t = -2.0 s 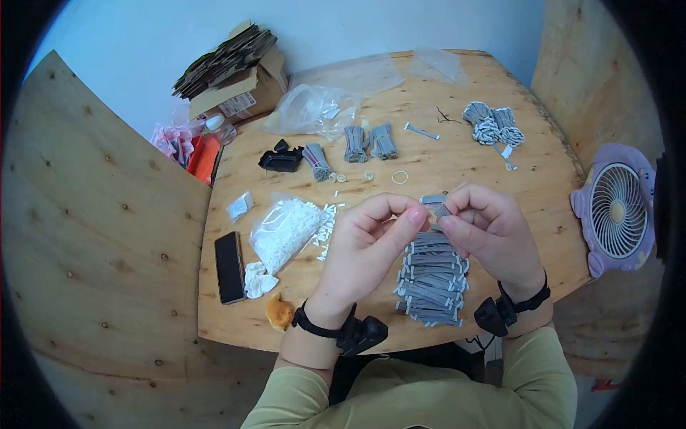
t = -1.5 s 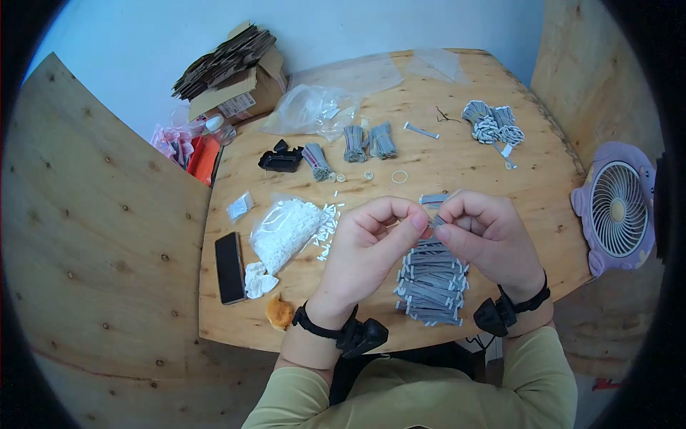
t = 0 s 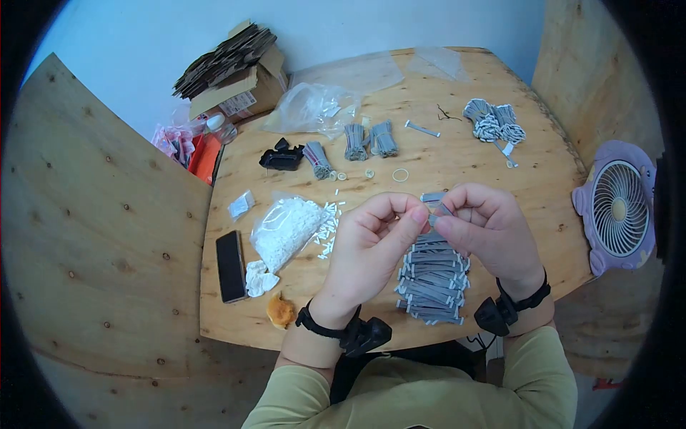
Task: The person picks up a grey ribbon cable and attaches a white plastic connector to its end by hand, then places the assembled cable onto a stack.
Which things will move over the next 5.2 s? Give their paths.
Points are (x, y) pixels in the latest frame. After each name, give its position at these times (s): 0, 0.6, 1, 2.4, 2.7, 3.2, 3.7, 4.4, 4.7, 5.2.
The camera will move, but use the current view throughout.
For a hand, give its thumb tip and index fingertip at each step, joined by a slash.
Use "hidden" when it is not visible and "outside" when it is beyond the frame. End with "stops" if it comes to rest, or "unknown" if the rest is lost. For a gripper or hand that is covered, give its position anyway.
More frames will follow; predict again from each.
grey ribbon cable: (441, 212) (459, 202) (471, 203) (442, 214) (445, 215) (477, 260) (509, 405) outside outside outside
small white plastic connector: hidden hidden hidden (434, 216) (435, 219) (466, 261) (496, 414) outside outside outside
left hand: (422, 214)/(426, 213) (345, 208)/(343, 206) (339, 218)/(335, 214) (422, 215)/(428, 204) (426, 219)/(432, 208) (455, 266)/(463, 251) (485, 424)/(504, 398) outside outside outside
right hand: (445, 224)/(439, 217) (461, 216)/(460, 213) (473, 215)/(471, 213) (447, 221)/(447, 221) (450, 222)/(447, 221) (478, 273)/(474, 270) (506, 408)/(504, 399) outside outside outside

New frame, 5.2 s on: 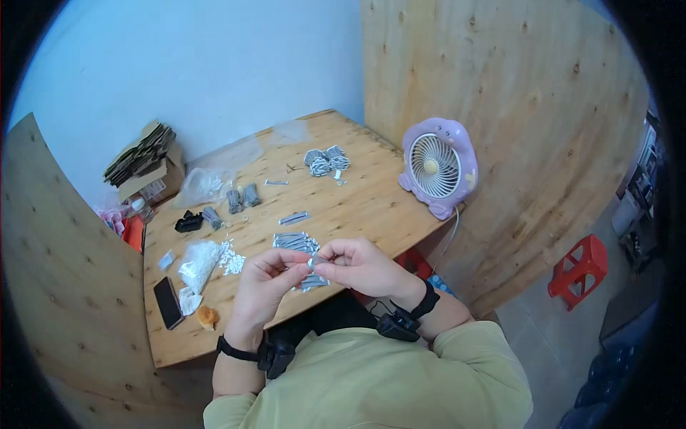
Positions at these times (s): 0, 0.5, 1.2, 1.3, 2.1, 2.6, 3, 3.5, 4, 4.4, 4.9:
grey ribbon cable: (317, 261) (289, 227) (257, 217) (255, 215) (252, 202) (253, 200) (256, 205) (253, 207) stops
small white plastic connector: (311, 262) (283, 230) (251, 219) (249, 217) (249, 205) (250, 204) (253, 206) hidden hidden hidden (249, 207)
left hand: (305, 269)/(307, 258) (279, 235)/(281, 228) (250, 221)/(252, 217) (247, 220)/(249, 215) (245, 208)/(249, 203) (245, 209)/(248, 200) (249, 210)/(251, 207) (247, 204)/(252, 206) (246, 205)/(252, 208) stops
right hand: (321, 270)/(317, 270) (290, 234)/(288, 235) (262, 223)/(261, 224) (259, 222)/(257, 223) (255, 204)/(254, 206) stops

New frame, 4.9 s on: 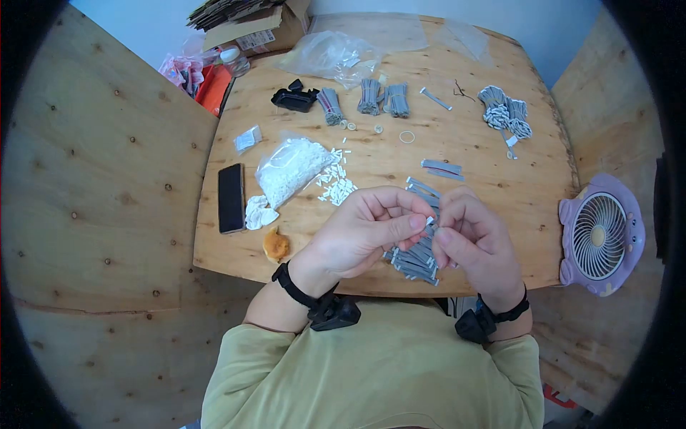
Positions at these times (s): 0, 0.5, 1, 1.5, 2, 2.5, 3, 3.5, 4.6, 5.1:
grey ribbon cable: (433, 226) (432, 229) (435, 227) (436, 225) (436, 225) (426, 208) hidden hidden hidden hidden
grey ribbon cable: hidden hidden hidden hidden hidden hidden hidden (441, 160) (449, 209) (427, 224)
left hand: (419, 220)/(428, 213) (420, 224)/(431, 215) (423, 224)/(431, 211) (424, 230)/(432, 215) (430, 222)/(433, 219) (410, 225)/(402, 225) (344, 207)/(342, 209) (355, 205)/(348, 200) (356, 198)/(355, 194) (405, 213)/(411, 217)
right hand: (443, 236)/(448, 234) (440, 235)/(446, 235) (443, 230)/(449, 230) (444, 231)/(446, 232) (440, 231)/(443, 231) (452, 198)/(454, 197) (443, 169)/(445, 168) (452, 164)/(452, 162) (438, 218)/(437, 211) (434, 230)/(430, 230)

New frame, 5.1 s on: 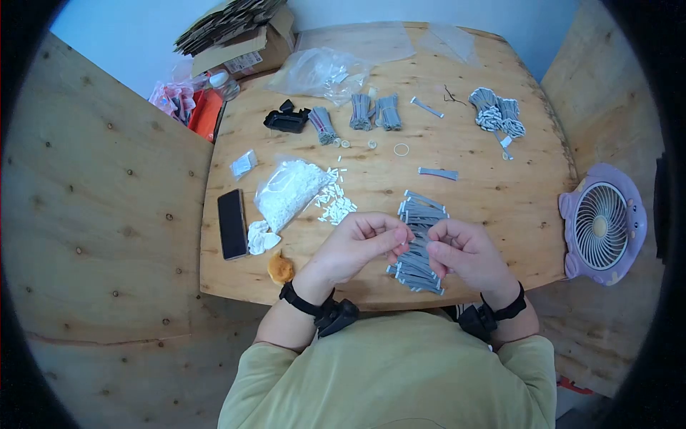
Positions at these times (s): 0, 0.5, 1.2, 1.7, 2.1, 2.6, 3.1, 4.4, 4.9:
small white plastic connector: (408, 240) (409, 250) (412, 247) (414, 246) (418, 248) (421, 250) stops
left hand: (403, 234)/(409, 236) (404, 238)/(411, 243) (410, 242)/(413, 243) (409, 243)/(416, 238) (412, 246)/(420, 241) (413, 249)/(422, 242) (416, 253)/(426, 241) stops

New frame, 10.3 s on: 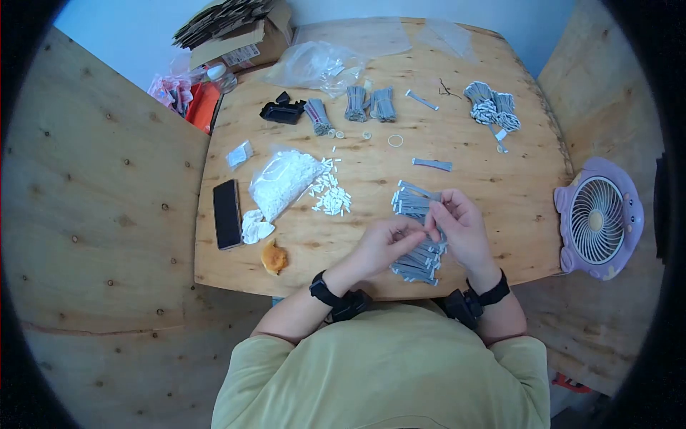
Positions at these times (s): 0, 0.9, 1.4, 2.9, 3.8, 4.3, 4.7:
grey ribbon cable: (434, 214) (418, 224) (415, 225) (414, 216) (408, 226) (424, 214) (428, 212)
left hand: (421, 237)/(422, 236) (408, 222)/(414, 223) (407, 224)/(412, 224) (404, 218)/(408, 218) (401, 218)/(405, 216) (339, 193)/(341, 194) (341, 217)/(339, 209)
right hand: (435, 208)/(434, 209) (423, 230)/(421, 230) (420, 230)/(418, 229) (421, 221)/(420, 222) (412, 226)/(411, 220) (424, 220)/(426, 223) (428, 219)/(429, 222)

